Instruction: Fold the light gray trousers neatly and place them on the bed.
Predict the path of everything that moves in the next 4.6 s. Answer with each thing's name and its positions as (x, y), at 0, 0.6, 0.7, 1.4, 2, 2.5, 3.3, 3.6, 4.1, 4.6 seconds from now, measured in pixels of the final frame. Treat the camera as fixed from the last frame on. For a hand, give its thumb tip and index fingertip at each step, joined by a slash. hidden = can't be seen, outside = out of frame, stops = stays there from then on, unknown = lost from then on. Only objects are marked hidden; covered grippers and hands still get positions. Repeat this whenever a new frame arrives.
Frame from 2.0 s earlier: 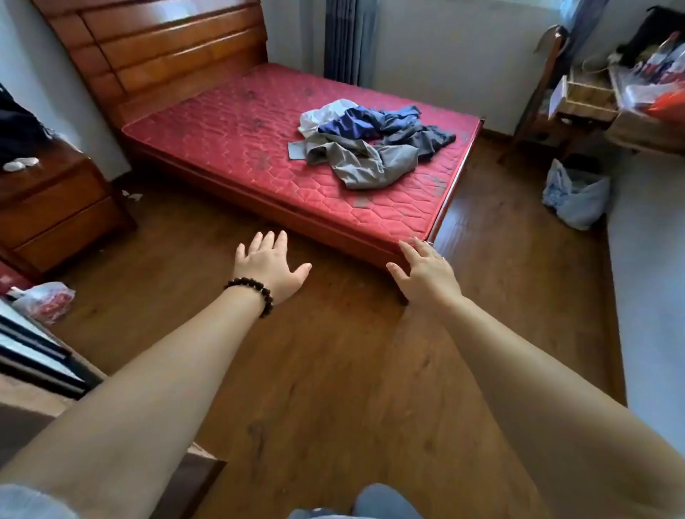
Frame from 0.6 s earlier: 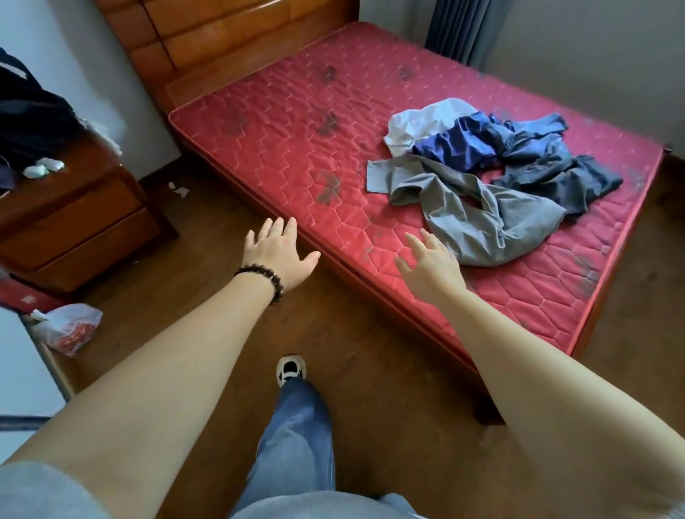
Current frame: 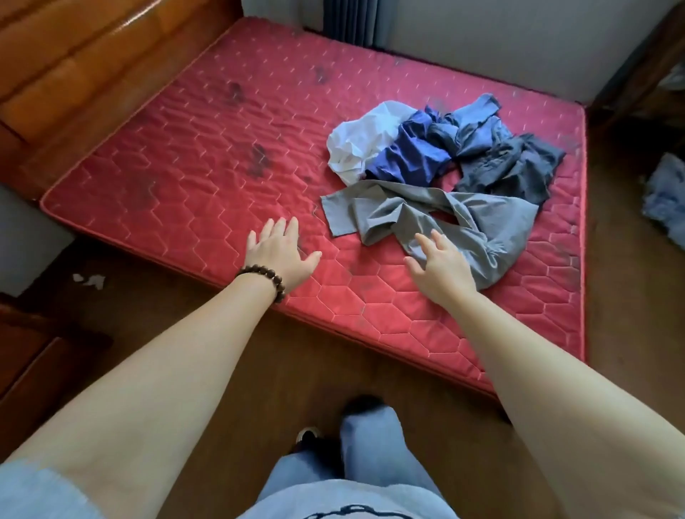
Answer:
light gray trousers: (439, 223) (439, 223) (439, 223) (439, 223) (439, 233) (408, 200) (349, 223) (351, 231) (357, 180) (378, 53)
left hand: (317, 248)/(291, 213) (377, 170)/(362, 144) (384, 161)/(370, 135) (424, 203)/(423, 181) (437, 218)/(441, 194) (404, 180)/(404, 182) (345, 204)/(342, 180) (355, 220)/(347, 195) (356, 135)/(348, 131) outside
right hand: (408, 256)/(418, 233) (446, 198)/(459, 185) (450, 186)/(463, 175) (476, 236)/(500, 231) (489, 237)/(488, 238) (402, 197)/(401, 190) (359, 204)/(374, 193) (356, 203)/(363, 202) (359, 120)/(356, 112) outside

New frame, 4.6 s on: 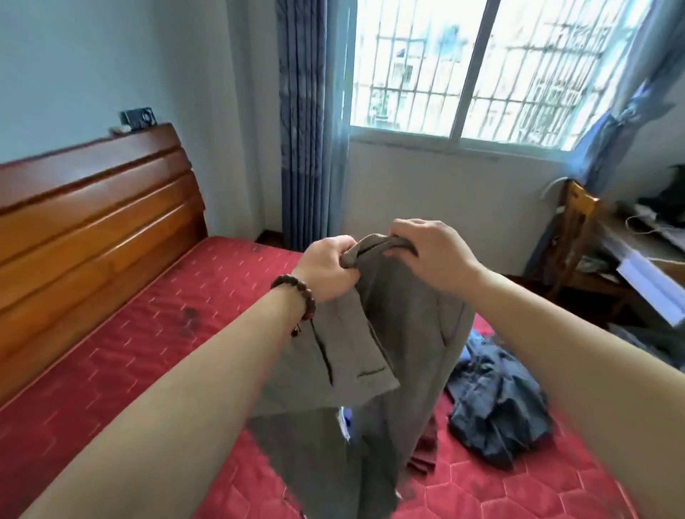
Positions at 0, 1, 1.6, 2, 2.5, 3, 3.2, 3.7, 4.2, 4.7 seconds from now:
light gray trousers: (362, 369) (429, 309) (449, 267) (446, 292) (453, 303) (444, 292) (443, 299) (402, 451) hidden hidden
left hand: (354, 272)/(358, 267) (367, 186)/(353, 163) (338, 105)/(342, 99) (369, 135)/(376, 148) (488, 160)/(479, 159) (432, 120)/(437, 138) (434, 199)/(420, 189) (322, 127)/(297, 54) unknown
right hand: (384, 247)/(394, 244) (556, 199)/(589, 185) (660, 145)/(664, 131) (591, 167)/(599, 170) (522, 141)/(487, 154) (530, 190)/(514, 176) (520, 181)/(529, 163) (569, 377)/(582, 361) unknown

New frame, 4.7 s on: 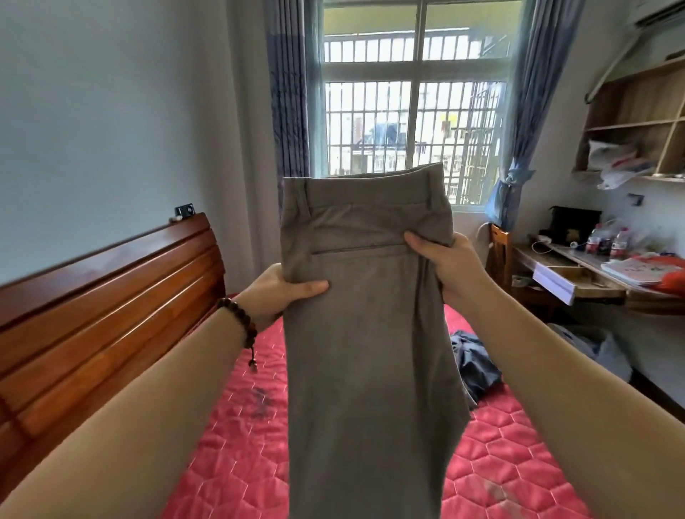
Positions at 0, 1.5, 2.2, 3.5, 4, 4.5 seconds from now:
light gray trousers: (369, 353) (252, 393) (270, 405) (288, 468) (288, 461) (289, 450)
left hand: (324, 282)/(327, 266) (202, 291)/(199, 281) (243, 306)/(242, 301) (258, 375)/(249, 380) (259, 372)/(253, 374) (262, 392)/(261, 380)
right hand: (404, 239)/(406, 235) (250, 298)/(253, 295) (280, 303)/(284, 307) (287, 368)/(300, 368) (290, 370)/(296, 367) (285, 389)/(289, 378)

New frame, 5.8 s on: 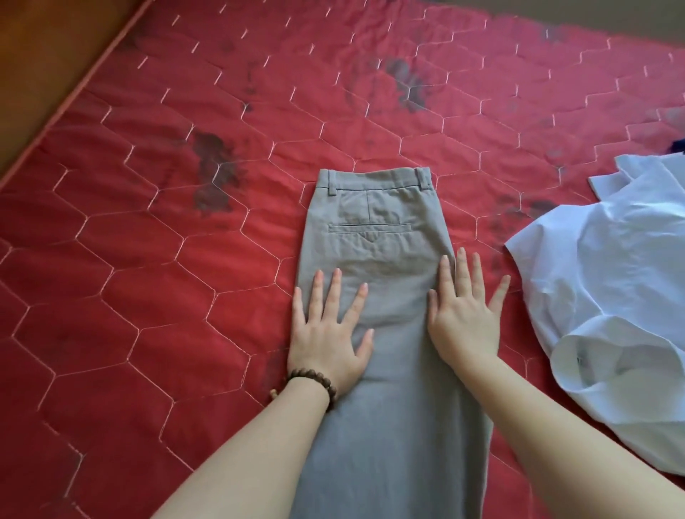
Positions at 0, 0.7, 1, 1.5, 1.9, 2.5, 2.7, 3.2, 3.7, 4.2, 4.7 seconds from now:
light gray trousers: (391, 375) (391, 375) (391, 375) (391, 375) (391, 375) (391, 375) (391, 375) (369, 393) (374, 401) (364, 399) (372, 415)
left hand: (370, 331)/(362, 284) (367, 333)/(360, 287) (366, 325)/(363, 284) outside/(348, 477) outside outside outside outside outside outside (305, 510)/outside
right hand: (438, 288)/(449, 254) (371, 233)/(387, 200) (373, 321)/(380, 284) (366, 512)/(377, 452) outside outside outside outside outside outside outside

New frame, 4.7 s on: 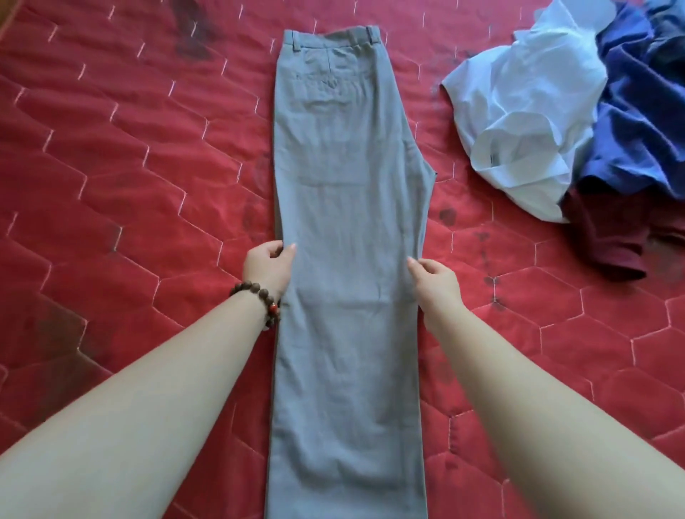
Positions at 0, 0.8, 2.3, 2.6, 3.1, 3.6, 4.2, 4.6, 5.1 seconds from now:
light gray trousers: (349, 273) (364, 241) (346, 256) stops
left hand: (293, 243)/(295, 254) (293, 131)/(289, 128) (299, 145)/(291, 113) (298, 144)/(290, 114) (321, 150)/(314, 114) (336, 262)/(328, 229) (343, 451)/(324, 399) outside/(291, 479) outside/(310, 492)
right hand: (408, 258)/(407, 268) (392, 115)/(400, 106) (286, 84)/(280, 64) (345, 49)/(358, 27) (323, 159)/(321, 134) (373, 267)/(382, 237) (374, 432)/(388, 386) outside/(390, 483) outside

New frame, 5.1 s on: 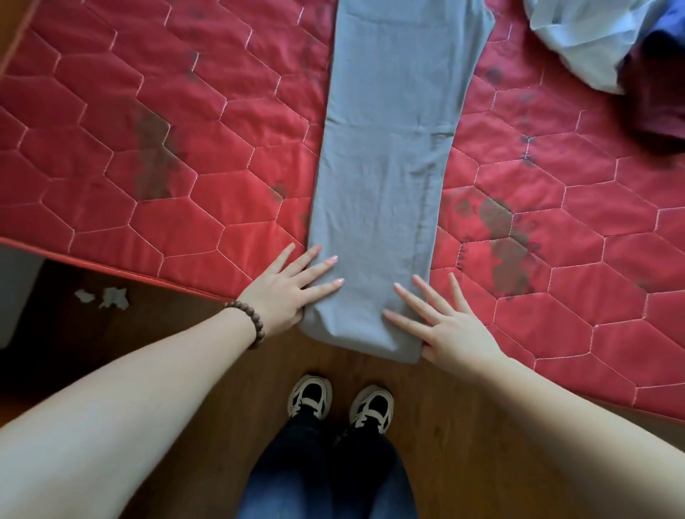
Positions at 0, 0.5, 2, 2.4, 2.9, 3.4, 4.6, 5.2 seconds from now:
light gray trousers: (387, 155) (389, 126) (390, 113) (391, 110) (392, 104) (392, 88) (399, 39) (402, 26)
left hand: (291, 305)/(334, 280) (337, 177)/(338, 196) (352, 80)/(357, 62) (347, 82)/(342, 84) (350, 47)/(352, 37) (351, 24)/(350, 24) (346, 121)/(343, 133) (378, 118)/(378, 99)
right hand: (421, 348)/(387, 310) (439, 233)/(441, 238) (425, 86)/(425, 75) (435, 87)/(438, 91) (439, 41)/(438, 33) (432, 24)/(438, 39) (427, 133)/(432, 141) (390, 131)/(391, 107)

